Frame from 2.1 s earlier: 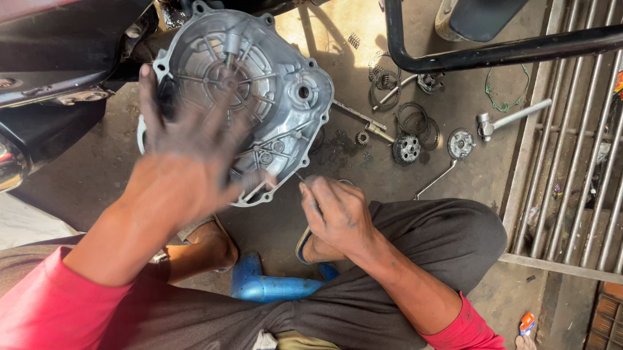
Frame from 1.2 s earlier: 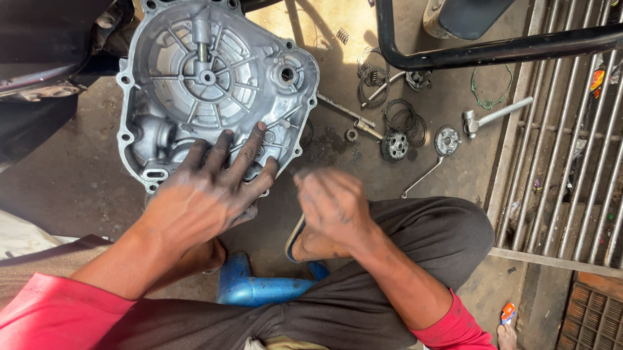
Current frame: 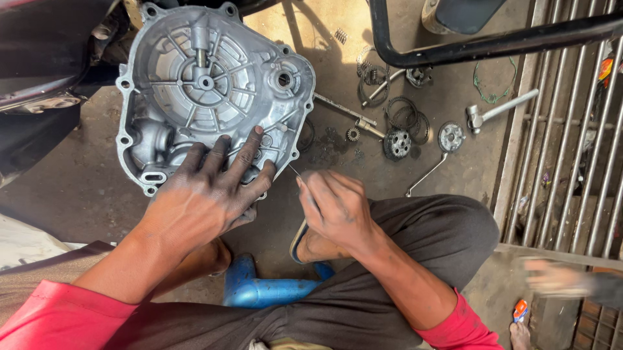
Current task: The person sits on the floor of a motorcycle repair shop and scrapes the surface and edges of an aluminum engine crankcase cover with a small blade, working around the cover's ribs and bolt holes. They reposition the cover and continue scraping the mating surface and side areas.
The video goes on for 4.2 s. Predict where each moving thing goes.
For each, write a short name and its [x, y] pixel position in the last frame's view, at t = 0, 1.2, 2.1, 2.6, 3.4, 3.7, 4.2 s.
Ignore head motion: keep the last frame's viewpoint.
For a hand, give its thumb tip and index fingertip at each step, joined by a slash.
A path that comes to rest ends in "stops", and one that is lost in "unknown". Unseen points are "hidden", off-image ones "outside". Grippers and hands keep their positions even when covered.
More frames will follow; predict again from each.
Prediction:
small thin scraper blade: [295, 171] [292, 168] [291, 172] [285, 181] [282, 183] [280, 185] [286, 176]
left hand: [251, 214]/[270, 157] [248, 212]/[270, 156] [250, 213]/[269, 157] [249, 212]/[271, 156] [250, 211]/[271, 155] [254, 207]/[254, 151] [252, 207]/[251, 155]
right hand: [305, 182]/[308, 183] [297, 177]/[301, 180] [293, 182]/[297, 190] [291, 192]/[294, 190] [292, 193]/[293, 192] [290, 194]/[291, 193] [292, 189]/[296, 191]

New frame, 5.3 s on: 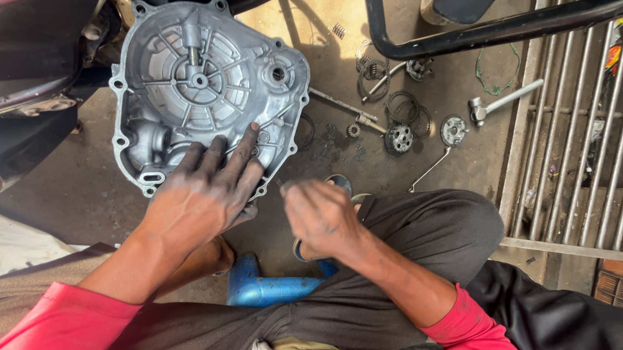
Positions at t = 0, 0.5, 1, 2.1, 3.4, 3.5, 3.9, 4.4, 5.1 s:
small thin scraper blade: [279, 183] [287, 177] [287, 178] [279, 191] [290, 165] [287, 166] [297, 151] [290, 160] [295, 159]
right hand: [289, 190]/[289, 192] [294, 193]/[296, 195] [295, 188]/[294, 185] [293, 206]/[292, 198] [302, 171]/[304, 170] [298, 172]/[302, 172] [305, 163]/[309, 162] [302, 169]/[304, 166] [305, 172]/[305, 167]

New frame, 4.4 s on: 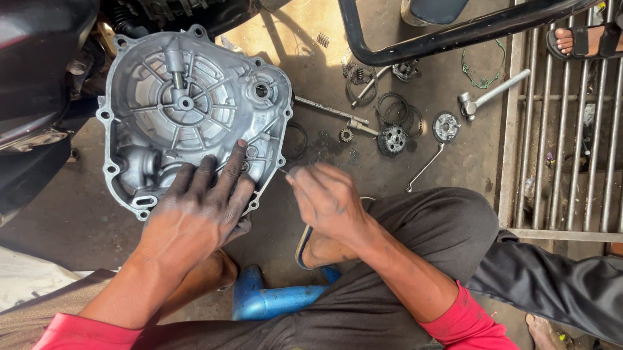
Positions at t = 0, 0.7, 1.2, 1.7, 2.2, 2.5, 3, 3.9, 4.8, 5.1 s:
small thin scraper blade: [282, 171] [287, 169] [279, 187] [285, 159] [288, 156] [286, 167] [287, 151] stops
left hand: [246, 223]/[246, 166] [245, 225]/[245, 170] [246, 224]/[247, 170] [247, 221]/[246, 171] [245, 226]/[246, 172] [243, 228]/[244, 174] [255, 224]/[273, 163] [255, 223]/[273, 165] [252, 223]/[274, 159] [256, 222]/[275, 157]
right hand: [295, 178]/[296, 175] [299, 181]/[298, 176] [293, 192]/[294, 187] [302, 159]/[291, 150] [307, 164]/[297, 155] [306, 174]/[295, 163] [292, 154]/[292, 147] [294, 158]/[293, 151] stops

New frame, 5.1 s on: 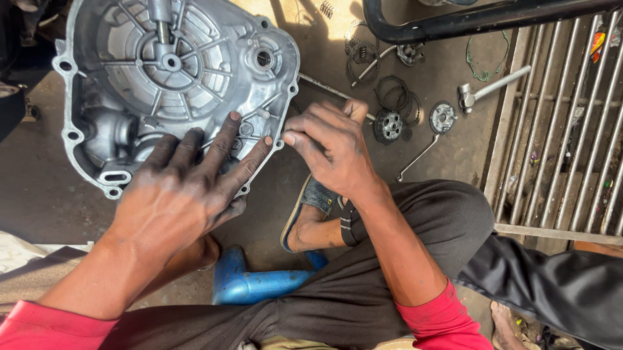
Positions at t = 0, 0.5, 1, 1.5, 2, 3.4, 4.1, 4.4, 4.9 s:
aluminum crankcase cover: [178, 89] [178, 89] [177, 89] [180, 88] [186, 85] [179, 89] [193, 91] [251, 52] [228, 80]
left hand: [244, 205]/[270, 136] [245, 205]/[272, 137] [244, 206]/[269, 138] [240, 204]/[271, 135] [244, 199]/[270, 128] [236, 198]/[247, 123] [244, 196]/[249, 131] [280, 156]/[294, 95] [264, 175]/[276, 124]
right hand: [287, 139]/[290, 133] [286, 135]/[291, 133] [283, 145]/[289, 139] [286, 142]/[291, 140] [303, 139]/[302, 130] [290, 128]/[289, 122] [301, 135]/[297, 129] [316, 93]/[318, 87] [314, 129]/[309, 119]

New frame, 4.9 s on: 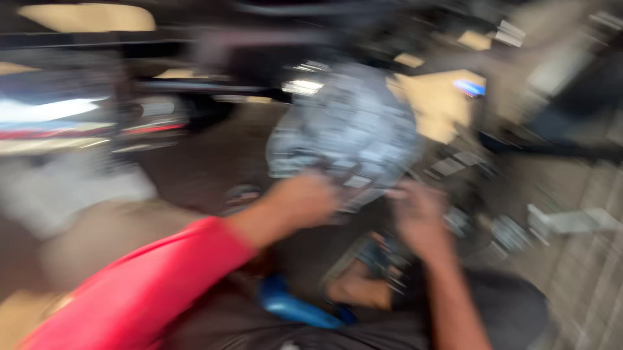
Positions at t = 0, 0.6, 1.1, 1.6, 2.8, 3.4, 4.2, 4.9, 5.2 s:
aluminum crankcase cover: [344, 138] [324, 133] [324, 133] [323, 133] [323, 133] [323, 133] [320, 133] [314, 131] [313, 131]
left hand: [341, 216]/[366, 180] [326, 221]/[365, 181] [324, 222]/[365, 181] [324, 223]/[364, 179] [324, 225]/[365, 179] [324, 226]/[364, 180] [318, 229]/[364, 181] [308, 232]/[357, 183] [310, 232]/[358, 182]
right hand: [394, 195]/[392, 186] [378, 199]/[380, 196] [380, 200]/[382, 198] [380, 207]/[383, 203] [368, 215]/[373, 205] [368, 215]/[373, 206] [365, 215]/[370, 207] [359, 214]/[366, 206] [359, 215]/[366, 207]

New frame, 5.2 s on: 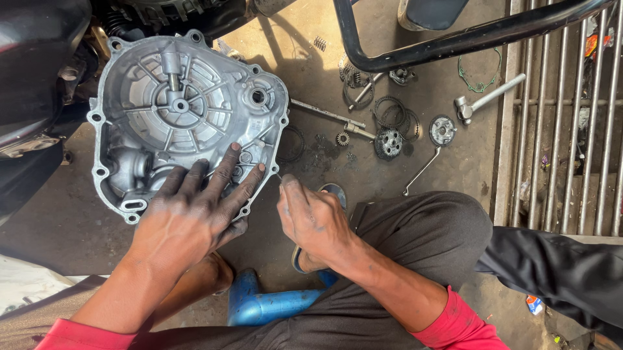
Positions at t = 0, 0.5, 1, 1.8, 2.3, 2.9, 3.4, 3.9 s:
aluminum crankcase cover: [186, 126] [186, 126] [186, 125] [199, 123] stops
small thin scraper blade: [280, 177] [282, 175] [280, 178] [282, 182] [278, 185] [270, 206] stops
left hand: [242, 232]/[264, 161] [240, 231]/[263, 162] [240, 232]/[264, 161] [251, 221]/[266, 160] [250, 220]/[248, 155] stops
right hand: [283, 192]/[285, 182] [284, 191]/[286, 180] [285, 191]/[287, 181] [285, 192]/[285, 187] [282, 201]/[281, 193] [278, 217]/[277, 201] stops

